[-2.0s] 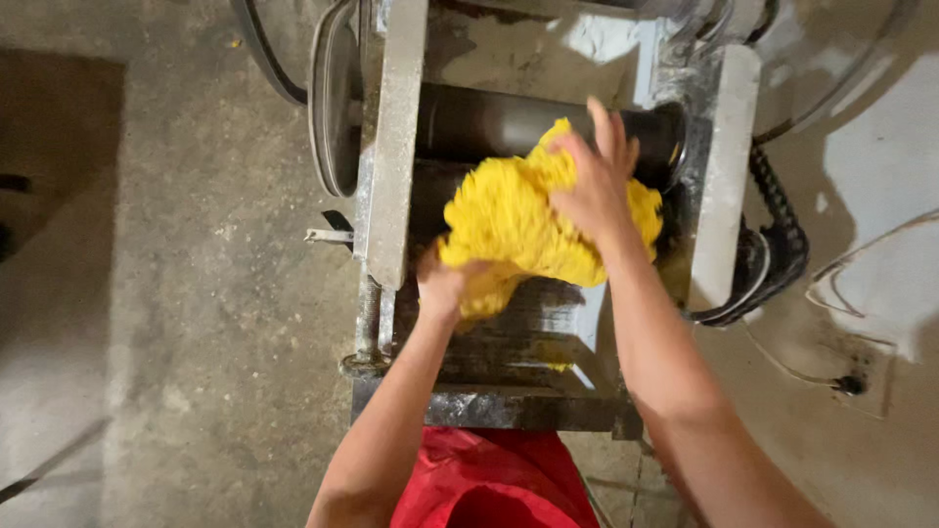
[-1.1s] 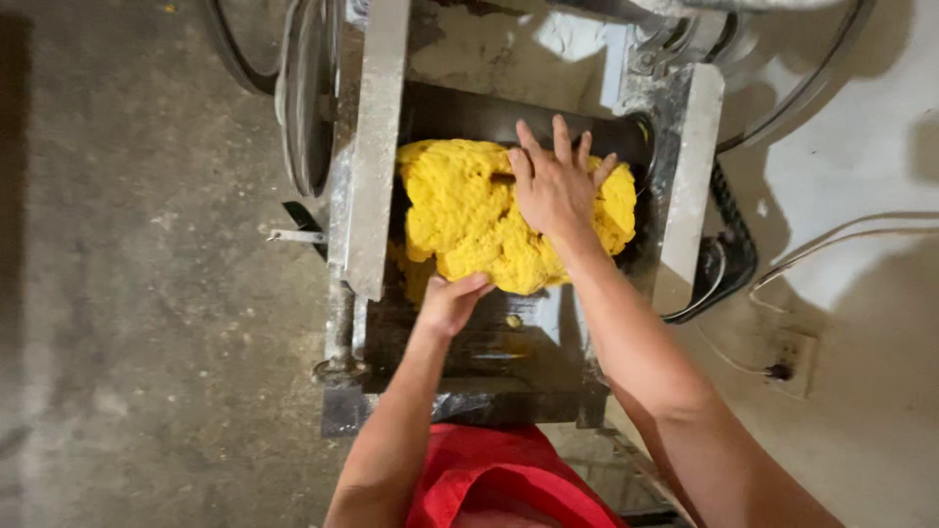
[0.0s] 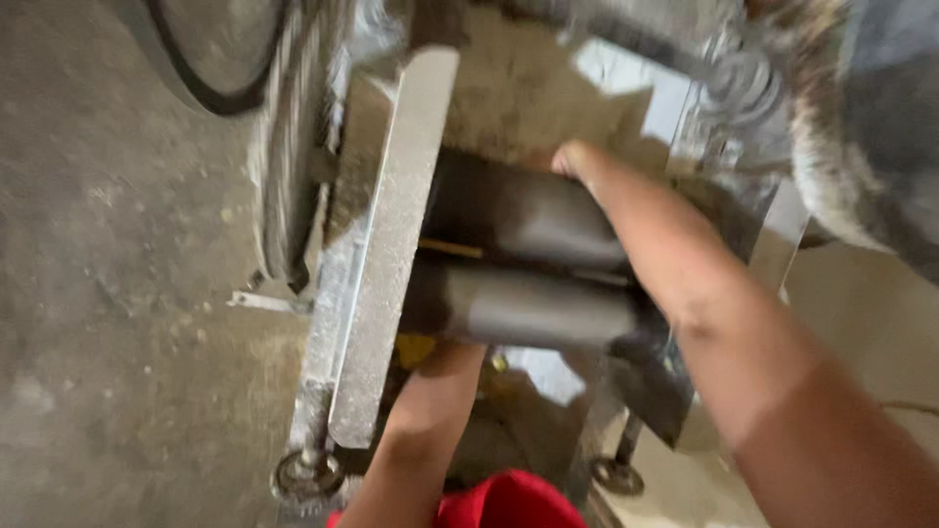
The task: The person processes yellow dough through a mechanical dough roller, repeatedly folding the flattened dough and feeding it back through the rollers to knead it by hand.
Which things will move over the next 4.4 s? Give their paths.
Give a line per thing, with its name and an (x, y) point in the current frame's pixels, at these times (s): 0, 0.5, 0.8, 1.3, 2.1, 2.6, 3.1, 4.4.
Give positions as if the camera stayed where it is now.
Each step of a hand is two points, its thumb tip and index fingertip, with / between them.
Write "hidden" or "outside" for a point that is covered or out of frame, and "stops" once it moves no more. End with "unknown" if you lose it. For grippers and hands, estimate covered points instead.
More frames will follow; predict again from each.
large mass of yellow dough: (532, 228) (524, 147) (542, 197) (464, 312) hidden hidden (459, 338) (544, 362)
left hand: (445, 254)/(477, 240) (426, 292)/(469, 284) (440, 248)/(457, 231) (453, 301)/(451, 293) (398, 294)/(386, 285) (399, 241)/(403, 230) (417, 321)/(426, 325) (493, 411)/(490, 385)
right hand: (503, 147)/(513, 162) (554, 150)/(564, 154) (497, 363)/(543, 314) (523, 447)/(544, 408) (510, 294)/(522, 278) (542, 240)/(539, 234) (489, 331)/(480, 327) (531, 381)/(567, 330)

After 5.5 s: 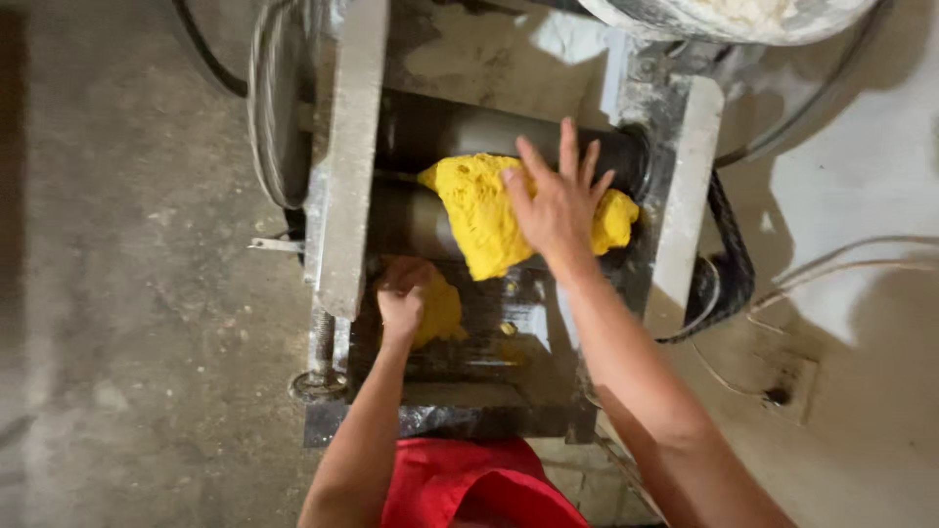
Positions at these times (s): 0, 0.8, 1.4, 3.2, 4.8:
large mass of yellow dough: (506, 213) (471, 260) (478, 232) hidden (568, 224)
left hand: (427, 277)/(427, 267) (476, 259)/(472, 251) (392, 222)/(394, 209) (347, 359)/(291, 335) (333, 361)/(311, 336)
right hand: (509, 177)/(521, 146) (503, 394)/(510, 367) (488, 255)/(503, 275) unknown

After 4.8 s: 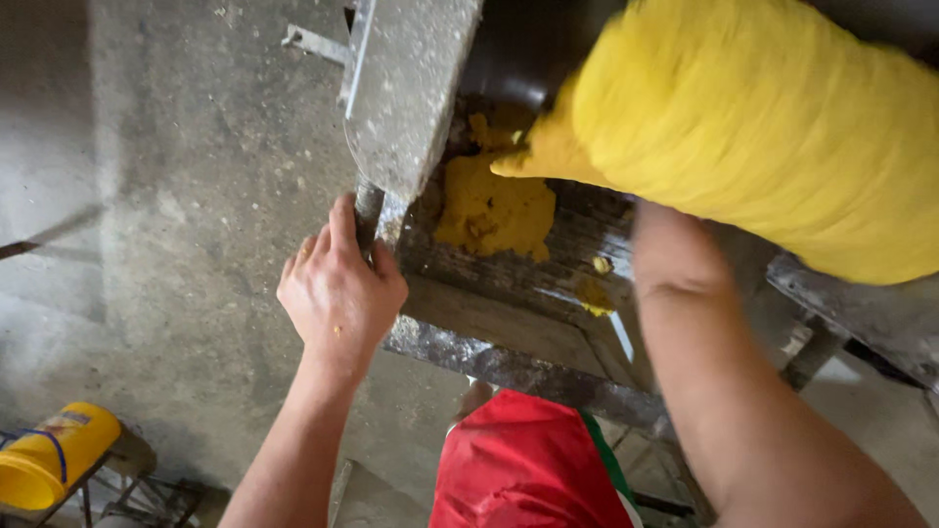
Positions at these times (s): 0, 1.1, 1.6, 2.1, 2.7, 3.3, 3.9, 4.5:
large mass of yellow dough: (748, 132) hidden (683, 93) (714, 61) (682, 85) (588, 203) (707, 107) (661, 119)
small flat piece of yellow dough: (496, 208) hidden outside outside outside hidden hidden hidden
left hand: (373, 243)/(348, 197) (382, 232)/(351, 227) (388, 225)/(349, 216) (448, 282)/(443, 224) (588, 154)/(572, 99) (580, 121)/(571, 103) (635, 223)/(600, 129) (561, 159)/(533, 112)

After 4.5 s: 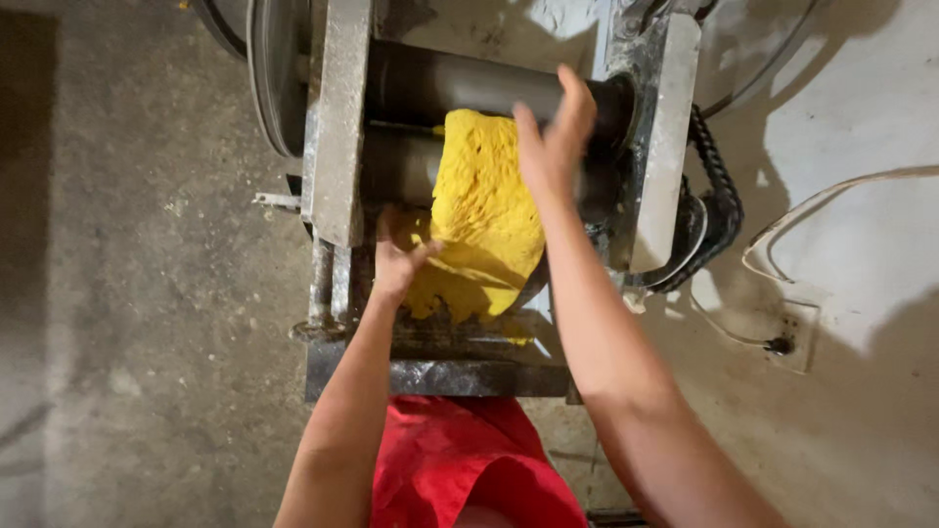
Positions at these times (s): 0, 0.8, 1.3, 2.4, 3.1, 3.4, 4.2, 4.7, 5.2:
large mass of yellow dough: (484, 213) (505, 205) (497, 209) (460, 204) (475, 74) (515, 121) (461, 286) (471, 277) (469, 291)
left hand: (445, 245)/(423, 223) (474, 270)/(454, 229) (463, 269)/(453, 237) (431, 192)/(456, 185) (419, 183)/(441, 178) (429, 156)/(449, 151) (435, 360)/(435, 345) (454, 406)/(468, 352) (443, 209)/(425, 195)
right hand: (526, 130)/(562, 94) (562, 273)/(552, 239) (525, 210)/(524, 193) (470, 67)/(488, 84) (485, 60)/(503, 51) (463, 269)/(487, 228) (496, 373)/(500, 348) (464, 404)/(480, 412) (474, 403)/(489, 414)

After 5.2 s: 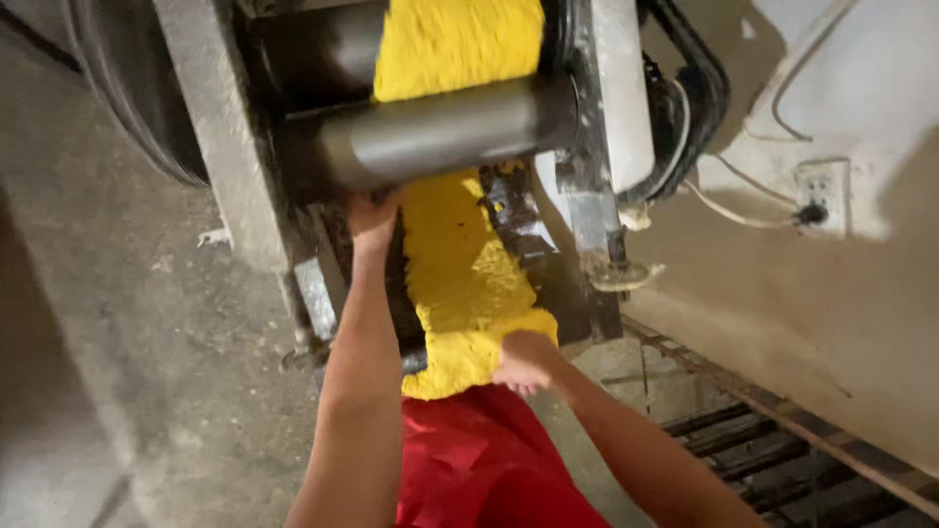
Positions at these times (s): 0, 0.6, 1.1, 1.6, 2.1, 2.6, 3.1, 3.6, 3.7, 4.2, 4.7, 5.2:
large mass of yellow dough: (462, 264) (472, 277) (476, 285) (446, 287) (447, 290) (459, 317) stops
yellow dough scraps: hidden hidden (494, 159) (494, 159) (494, 159) (494, 159) (482, 182) (474, 200) (482, 212) (444, 238) (401, 267) (353, 298)
left hand: (402, 189)/(381, 181) (430, 124)/(428, 122) (481, 356)/(465, 337) (481, 370)/(453, 302) (477, 363)/(468, 311) (383, 334)/(369, 315) (370, 335)/(361, 321) (363, 332)/(358, 322) (364, 334)/(361, 325) (368, 347)/(363, 340) (376, 349)/(367, 344) (378, 357)/(372, 358)
right hand: (495, 376)/(514, 382) (493, 362)/(510, 374) (481, 384)/(494, 382) (478, 366)/(467, 295) (486, 362)/(477, 305) (492, 208)/(513, 164) (497, 153)/(512, 131) (481, 197)/(489, 171) (486, 210)/(496, 188) (498, 263)/(497, 252) (398, 263)/(395, 257) (362, 294)/(359, 289)

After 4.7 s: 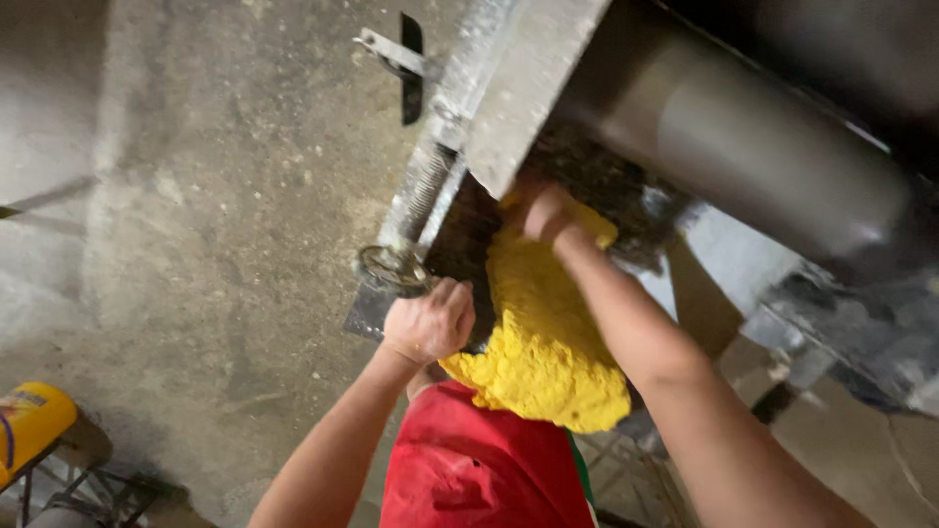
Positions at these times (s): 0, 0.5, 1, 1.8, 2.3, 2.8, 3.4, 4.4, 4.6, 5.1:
large mass of yellow dough: (546, 330) (546, 330) (546, 330) (591, 311) (803, 110) (709, 126) (723, 134) (783, 74) (730, 68) hidden
yellow dough scraps: (532, 221) (467, 219) outside (650, 478) outside outside outside hidden hidden hidden
left hand: (470, 303)/(465, 292) (461, 308)/(455, 304) (459, 396)/(452, 371) (577, 326)/(583, 330) (831, 117)/(854, 67) (645, 198)/(639, 153) (621, 227)/(623, 169) (587, 173)/(616, 176) (595, 120)/(634, 123) (584, 81)/(611, 76)
right hand: (520, 205)/(520, 197) (467, 212)/(467, 205) (586, 495)/(560, 468) (656, 389)/(628, 364) outside outside (800, 66)/outside outside outside outside

